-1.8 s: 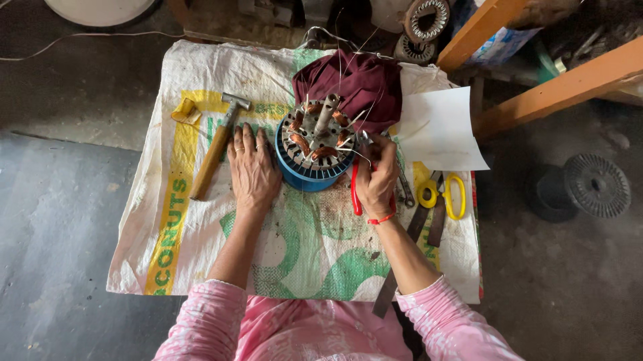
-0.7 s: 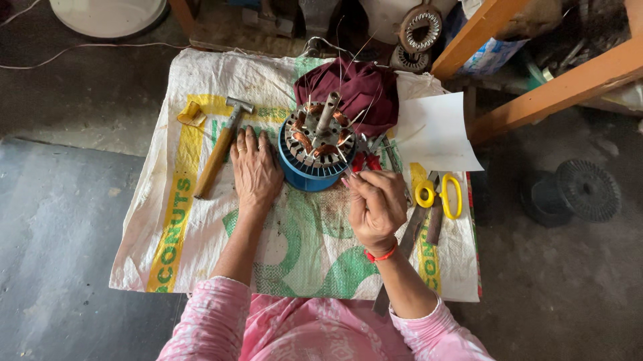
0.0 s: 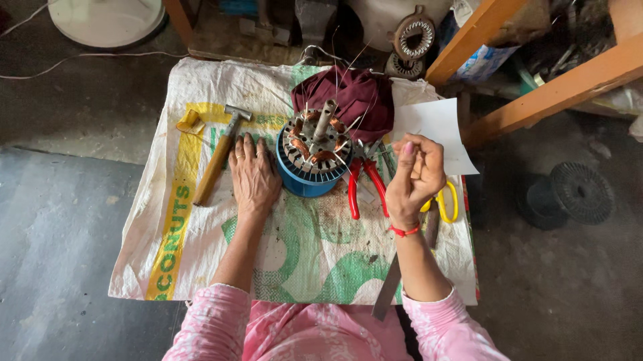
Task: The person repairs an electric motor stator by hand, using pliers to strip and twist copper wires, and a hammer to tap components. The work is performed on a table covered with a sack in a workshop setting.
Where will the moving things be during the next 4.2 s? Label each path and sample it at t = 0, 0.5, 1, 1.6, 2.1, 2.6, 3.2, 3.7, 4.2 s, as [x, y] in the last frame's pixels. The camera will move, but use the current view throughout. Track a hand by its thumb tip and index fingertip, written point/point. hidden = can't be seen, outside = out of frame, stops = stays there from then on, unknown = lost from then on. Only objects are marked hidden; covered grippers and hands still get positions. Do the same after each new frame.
right hand: [408, 145]/[408, 141] [366, 122]/[371, 133] [361, 136]/[366, 150] [344, 165]/[339, 152] [338, 157]/[338, 151] [342, 147]/[338, 142] [340, 145]/[338, 140] [339, 145]/[335, 139] [334, 153]/[334, 140]

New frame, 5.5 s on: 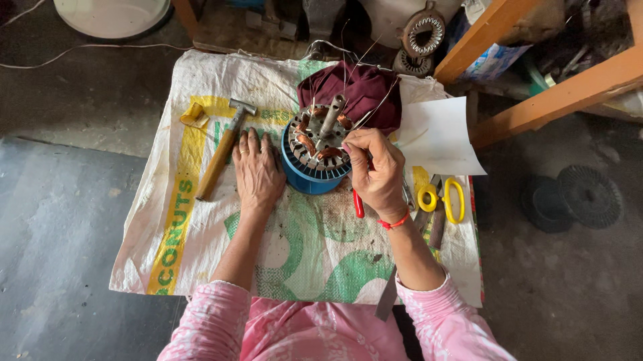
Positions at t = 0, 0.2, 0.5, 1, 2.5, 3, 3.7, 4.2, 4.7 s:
right hand: [348, 140]/[352, 144] [343, 147]/[353, 138] [308, 179]/[308, 163] [335, 167]/[339, 163] [370, 152]/[380, 143] [378, 153]/[397, 146] [362, 169]/[368, 175] [417, 144]/[416, 148] [359, 145]/[358, 141]

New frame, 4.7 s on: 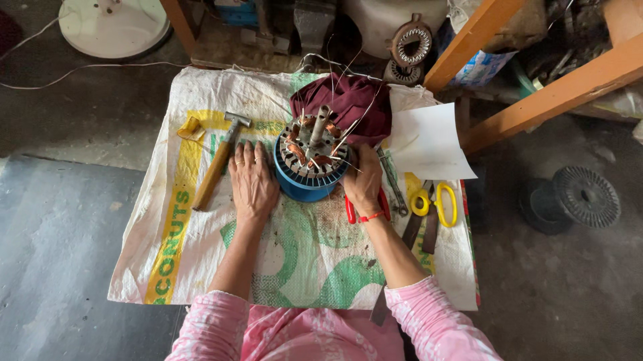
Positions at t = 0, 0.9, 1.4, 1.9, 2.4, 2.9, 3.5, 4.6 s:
left hand: [269, 161]/[255, 142] [326, 176]/[299, 157] [316, 170]/[308, 156] [293, 179]/[297, 147] [318, 172]/[308, 154] [319, 174]/[312, 148] [325, 173]/[310, 159] [324, 174]/[311, 160]
right hand: [351, 152]/[350, 149] [343, 163]/[345, 150] [353, 151]/[352, 144] [356, 149]/[354, 144] [354, 151]/[351, 143] [351, 150]/[351, 146] [350, 156]/[351, 145] [350, 157]/[350, 146]

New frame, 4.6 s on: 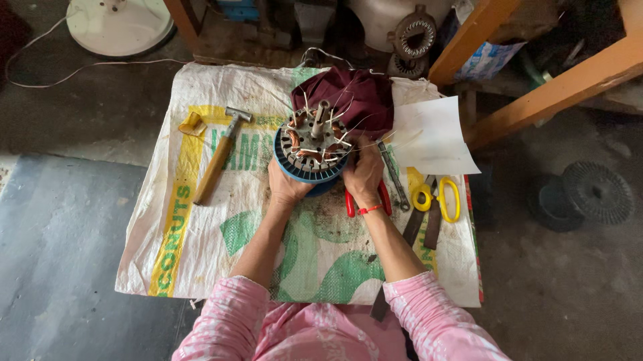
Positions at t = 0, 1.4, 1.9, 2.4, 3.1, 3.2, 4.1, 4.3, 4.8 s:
right hand: [350, 150]/[350, 139] [354, 154]/[352, 140] [351, 154]/[351, 142] [367, 146]/[370, 132] [355, 150]/[363, 144] [358, 146]/[363, 141] [407, 108]/[411, 108] [457, 113]/[443, 113] [355, 149]/[355, 142]

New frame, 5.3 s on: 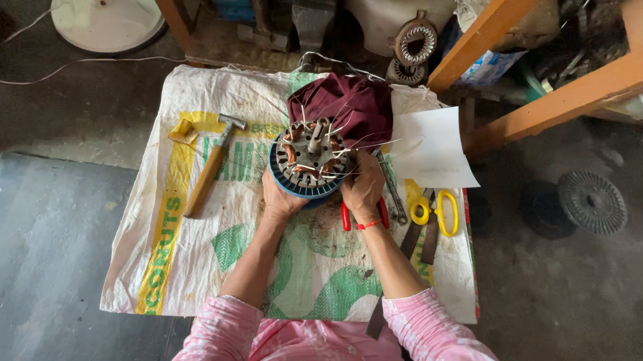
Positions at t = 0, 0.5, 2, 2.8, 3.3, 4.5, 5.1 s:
left hand: [319, 180]/[307, 162] [320, 181]/[309, 162] [324, 178]/[306, 161] [324, 178]/[306, 163] [314, 208]/[299, 193] [304, 180]/[300, 179] [294, 192]/[290, 193]

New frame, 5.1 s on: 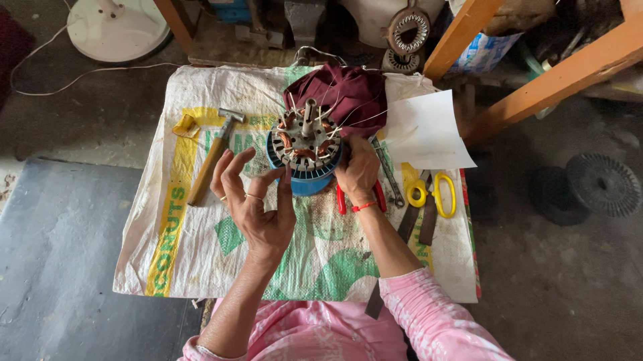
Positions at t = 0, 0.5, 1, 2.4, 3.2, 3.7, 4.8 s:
left hand: [287, 173]/[282, 173] [280, 182]/[275, 183] [240, 190]/[231, 192] [274, 154]/[268, 140] [274, 155]/[267, 136] [264, 161]/[263, 134] [267, 158]/[265, 137]

